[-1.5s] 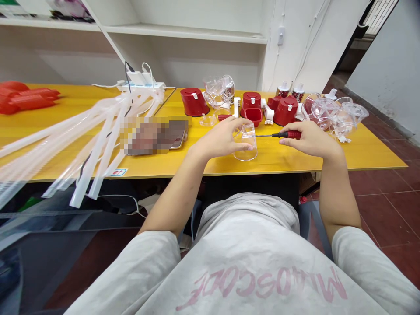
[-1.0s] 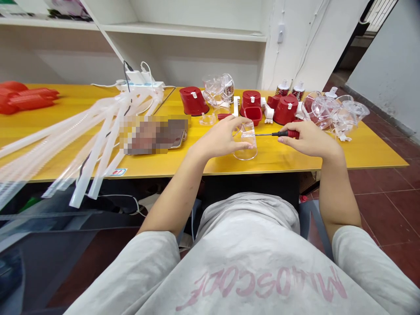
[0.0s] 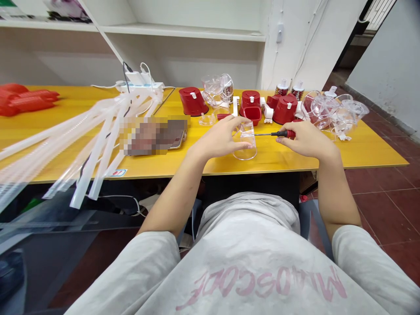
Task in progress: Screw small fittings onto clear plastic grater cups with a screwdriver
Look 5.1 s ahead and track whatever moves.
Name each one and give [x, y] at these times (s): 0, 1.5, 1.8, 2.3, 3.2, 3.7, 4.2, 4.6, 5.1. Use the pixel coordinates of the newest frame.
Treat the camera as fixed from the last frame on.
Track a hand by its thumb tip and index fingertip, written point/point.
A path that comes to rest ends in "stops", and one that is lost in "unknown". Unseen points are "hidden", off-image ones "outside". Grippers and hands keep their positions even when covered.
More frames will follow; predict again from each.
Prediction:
right hand: [277, 139]/[282, 141] [284, 136]/[281, 136] [279, 137]/[289, 141] [282, 138]/[288, 139] [281, 138]/[287, 135] [280, 133]/[290, 141] [282, 139]/[283, 136] [281, 141]/[289, 134] [279, 141]/[287, 133]

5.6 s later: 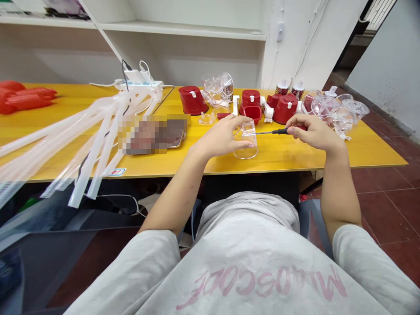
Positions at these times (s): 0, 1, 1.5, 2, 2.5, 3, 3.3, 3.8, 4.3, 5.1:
right hand: [283, 133]/[288, 133] [284, 140]/[286, 134] [283, 135]/[287, 140] [282, 133]/[288, 142] [280, 135]/[286, 141] [279, 131]/[290, 142] [280, 134]/[286, 139] [283, 134]/[284, 131] [281, 128]/[292, 141] [283, 134]/[285, 136]

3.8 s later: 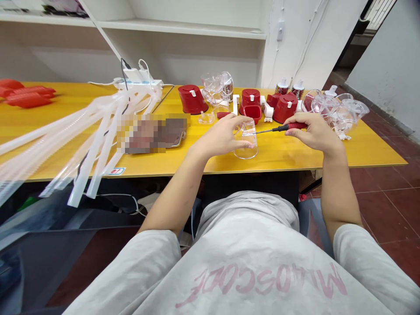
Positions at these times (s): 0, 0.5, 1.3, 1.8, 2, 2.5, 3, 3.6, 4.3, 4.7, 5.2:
right hand: [283, 133]/[284, 130] [281, 127]/[292, 140] [282, 133]/[285, 135] [281, 133]/[286, 137] [280, 130]/[297, 139] [287, 136]/[289, 133] [283, 135]/[284, 134] [281, 138]/[282, 131] [280, 136]/[279, 133] [283, 134]/[280, 131] [284, 132]/[284, 133]

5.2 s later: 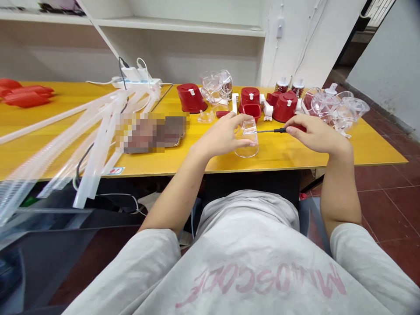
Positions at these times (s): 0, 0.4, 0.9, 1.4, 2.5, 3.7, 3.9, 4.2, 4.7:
right hand: [284, 131]/[284, 132] [284, 123]/[296, 136] [283, 133]/[293, 132] [283, 135]/[292, 132] [281, 133]/[293, 136] [282, 124]/[291, 127] [283, 122]/[291, 129] [284, 123]/[291, 128] [283, 119]/[295, 130]

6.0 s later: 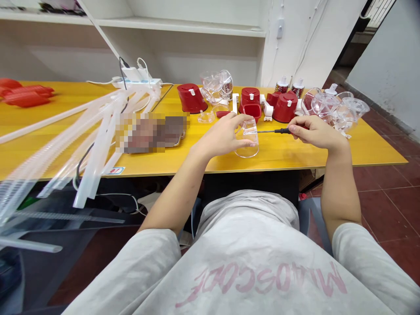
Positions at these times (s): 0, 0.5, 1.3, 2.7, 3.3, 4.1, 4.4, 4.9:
right hand: [282, 129]/[291, 135] [281, 134]/[285, 132] [282, 136]/[288, 128] [283, 128]/[293, 138] [283, 137]/[294, 126] [285, 132]/[291, 124] stops

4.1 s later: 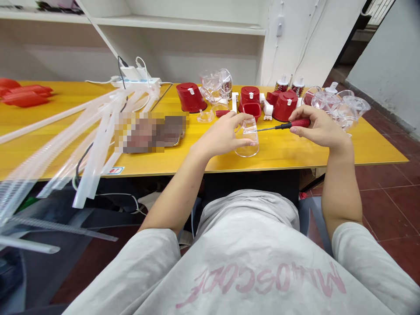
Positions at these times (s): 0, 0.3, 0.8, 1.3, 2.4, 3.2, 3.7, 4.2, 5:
right hand: [285, 132]/[291, 123] [286, 127]/[289, 123] [285, 122]/[291, 122] [285, 131]/[291, 124] [286, 133]/[288, 124] [289, 135]/[286, 126] [286, 131]/[287, 125] stops

